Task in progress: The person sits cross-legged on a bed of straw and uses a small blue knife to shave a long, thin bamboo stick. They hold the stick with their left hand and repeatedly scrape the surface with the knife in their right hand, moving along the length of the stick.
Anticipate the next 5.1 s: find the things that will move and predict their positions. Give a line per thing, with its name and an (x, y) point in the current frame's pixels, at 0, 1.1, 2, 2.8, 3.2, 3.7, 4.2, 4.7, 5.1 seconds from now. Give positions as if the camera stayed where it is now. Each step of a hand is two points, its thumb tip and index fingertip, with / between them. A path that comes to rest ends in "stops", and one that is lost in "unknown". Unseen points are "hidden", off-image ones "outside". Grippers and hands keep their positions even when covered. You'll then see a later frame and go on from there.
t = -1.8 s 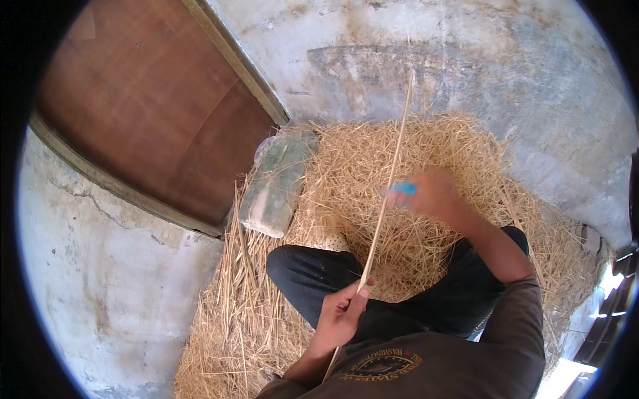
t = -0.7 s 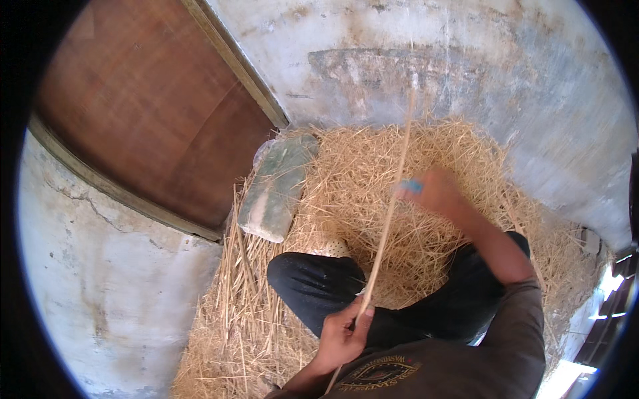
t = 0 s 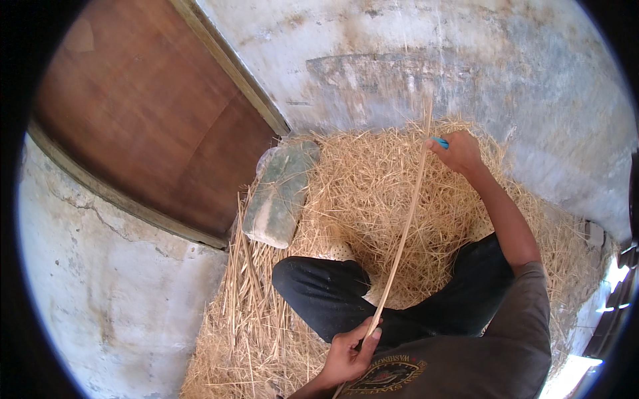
long thin bamboo stick: (400, 249) (375, 236) (377, 237) (396, 248) (390, 248) (371, 233) (371, 226) (407, 247) (384, 245)
small blue knife: (440, 143) (389, 243) (404, 191) (431, 142) (477, 131) (398, 209) (386, 231) (456, 122) (436, 156)
left hand: (378, 334)/(379, 320) (356, 289)/(375, 300) (359, 279)/(366, 298) (369, 303)/(375, 324) (357, 318)/(368, 334) (353, 283)/(365, 303) (355, 282)/(365, 300) (373, 318)/(378, 336) (366, 314)/(368, 326)
right hand: (425, 142)/(450, 154) (381, 255)/(406, 237) (384, 227)/(409, 216) (415, 141)/(439, 154) (465, 123)/(479, 144) (387, 231)/(413, 216) (376, 250)/(405, 228) (439, 119)/(457, 136) (458, 114)/(471, 140)

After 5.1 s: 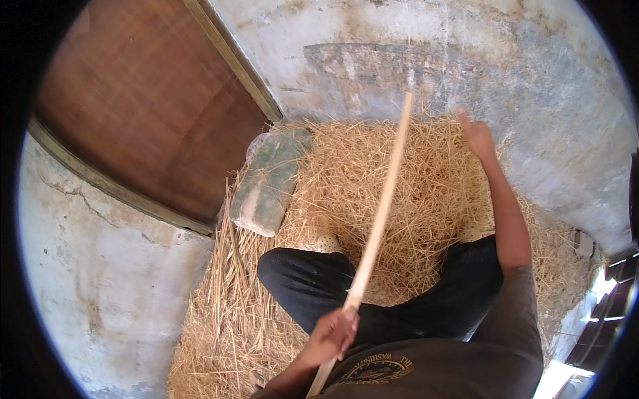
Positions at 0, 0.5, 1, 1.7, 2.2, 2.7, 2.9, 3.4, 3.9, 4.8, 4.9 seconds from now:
long thin bamboo stick: (373, 244) (362, 227) (381, 244) (379, 254) (372, 225) (382, 243) (395, 251) (369, 246) (360, 237) (387, 260) (373, 254)
small blue knife: (432, 155) (388, 214) (427, 146) (408, 187) (389, 223) (422, 149) (445, 133) (422, 162) (389, 201) hidden hidden
left hand: (353, 314)/(354, 326) (353, 282)/(357, 297) (365, 305)/(365, 318) (355, 324)/(359, 335) (362, 279)/(366, 286) (371, 298)/(369, 302) (374, 316)/(372, 315) (356, 303)/(362, 301) (354, 289)/(357, 275) (361, 327)/(369, 314) (350, 313)/(364, 302)
right hand: (457, 113)/(469, 140) (374, 231)/(405, 215) (411, 146)/(435, 163) (475, 117)/(487, 143) (377, 243)/(407, 221) (406, 149)/(435, 164) (429, 128)/(452, 150) (449, 127)/(467, 154) (374, 216)/(406, 208) (475, 112)/(488, 133) (455, 125)/(472, 150)

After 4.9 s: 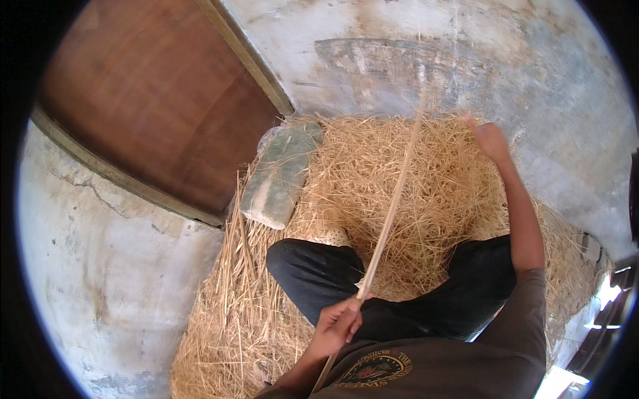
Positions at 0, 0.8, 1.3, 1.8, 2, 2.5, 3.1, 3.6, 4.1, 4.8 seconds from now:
long thin bamboo stick: (380, 247) (383, 237) (389, 241) (423, 245) (380, 235) (377, 218) (380, 225) (392, 227) (401, 222) (373, 226)
small blue knife: hidden (418, 174) (428, 146) (463, 138) (474, 135) (403, 201) (420, 165) (448, 109) (432, 148) (397, 219)
left hand: (355, 305)/(369, 295) (362, 301)/(372, 284) (368, 304)/(379, 289) (368, 330)/(382, 318) (354, 290)/(374, 292) (367, 272)/(377, 272) (366, 281)/(377, 282) (369, 295)/(380, 296) (365, 303)/(379, 308) (354, 279)/(365, 295)
right hand: (465, 120)/(482, 146) (397, 184)/(425, 184) (407, 154)/(436, 163) (480, 96)/(493, 119) (459, 128)/(476, 149) (387, 224)/(417, 211) (406, 179)/(435, 170) (433, 108)/(458, 119) (482, 80)/(496, 105) (386, 226)/(417, 211)

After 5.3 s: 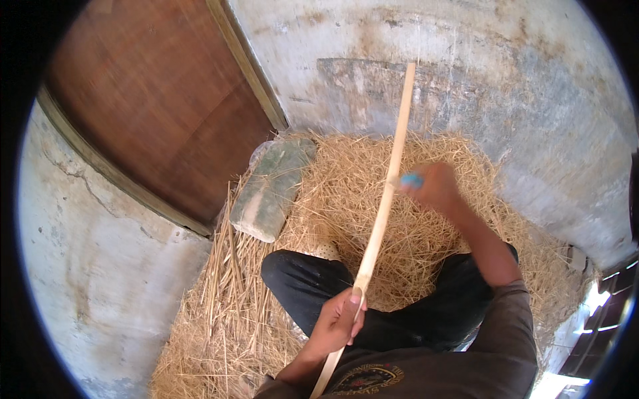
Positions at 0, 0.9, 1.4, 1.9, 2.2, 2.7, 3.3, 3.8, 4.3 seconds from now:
long thin bamboo stick: (377, 233) (366, 234) (384, 242) (375, 236) (376, 235) (407, 241) (377, 215) (402, 205) (376, 232)
small blue knife: (410, 181) (414, 185) (416, 188) (396, 210) (408, 166) (460, 119) (451, 138) (440, 160) (405, 218)
left hand: (355, 290)/(364, 306) (349, 295)/(359, 304) (375, 293)/(376, 299) (367, 291)/(367, 297) (365, 296)/(367, 301) (381, 316)/(383, 320) (377, 240)/(381, 247) (387, 244)/(389, 251) (372, 265)/(381, 264)
right hand: (394, 186)/(419, 184) (451, 123)/(467, 148) (401, 196)/(425, 200) (386, 230)/(414, 208) (392, 174)/(421, 176) (449, 115)/(466, 131) (431, 165)/(434, 186) (423, 157)/(426, 172) (391, 228)/(414, 227)

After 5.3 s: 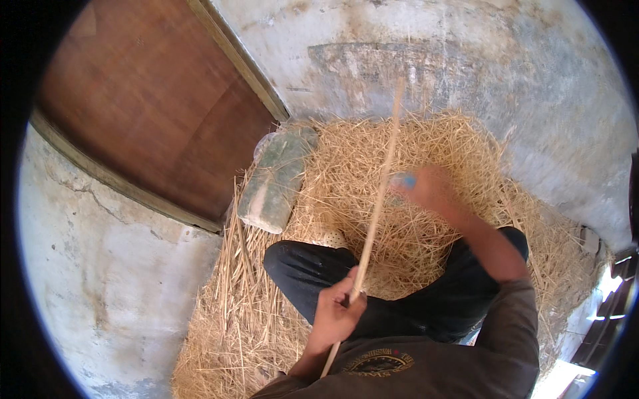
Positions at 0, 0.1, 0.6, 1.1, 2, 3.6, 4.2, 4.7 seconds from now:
long thin bamboo stick: (371, 232) (379, 237) (379, 236) (388, 241) (361, 234) (389, 237) (412, 246) (367, 228)
small blue knife: (403, 181) (415, 166) (415, 168) (442, 136) (387, 216) (434, 144) (413, 176) (391, 206)
left hand: (367, 296)/(366, 272) (369, 298)/(371, 277) (362, 294)/(359, 272) (367, 319)/(370, 308) (359, 288)/(359, 271) (368, 316)/(369, 301) (370, 332)/(375, 313) (358, 285)/(363, 266)
right hand: (388, 189)/(415, 192) (398, 173)/(426, 179) (402, 174)/(427, 178) (426, 133)/(445, 147) (374, 231)/(404, 219) (413, 149)/(438, 162) (460, 106)/(477, 130) (379, 227)/(407, 216)

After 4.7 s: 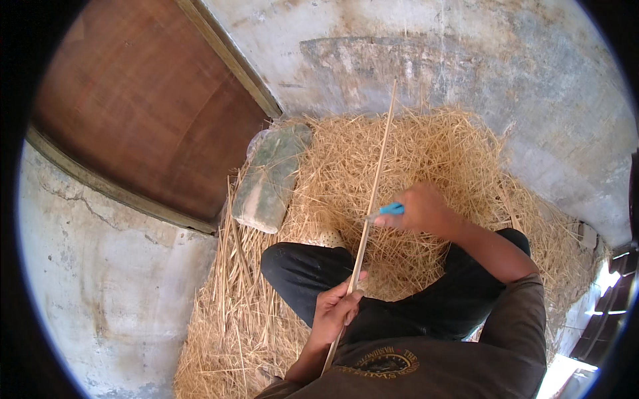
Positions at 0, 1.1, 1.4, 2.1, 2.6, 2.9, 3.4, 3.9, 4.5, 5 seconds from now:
long thin bamboo stick: (364, 232) (371, 232) (371, 230) (398, 250) (371, 236) (373, 236) (394, 244) (394, 245) (369, 233) (365, 232)
small blue knife: (389, 209) (393, 193) (393, 186) (450, 118) (412, 190) (397, 209) (428, 150) (430, 146) (407, 206) (393, 194)
left hand: (356, 292)/(362, 272) (363, 296)/(367, 273) (363, 291)/(369, 270) (371, 329)/(378, 310) (353, 302)/(369, 290) (357, 301)/(371, 289) (370, 318)/(382, 303) (368, 323)/(380, 308) (352, 299)/(359, 278) (358, 295)/(358, 270)
right hand: (377, 232)/(406, 218) (381, 210)/(410, 195) (382, 202)/(412, 187) (434, 117)/(456, 133) (400, 196)/(427, 197) (385, 228)/(417, 216) (410, 158)/(436, 165) (419, 144)/(445, 153) (399, 211)/(425, 207) (380, 214)/(411, 198)

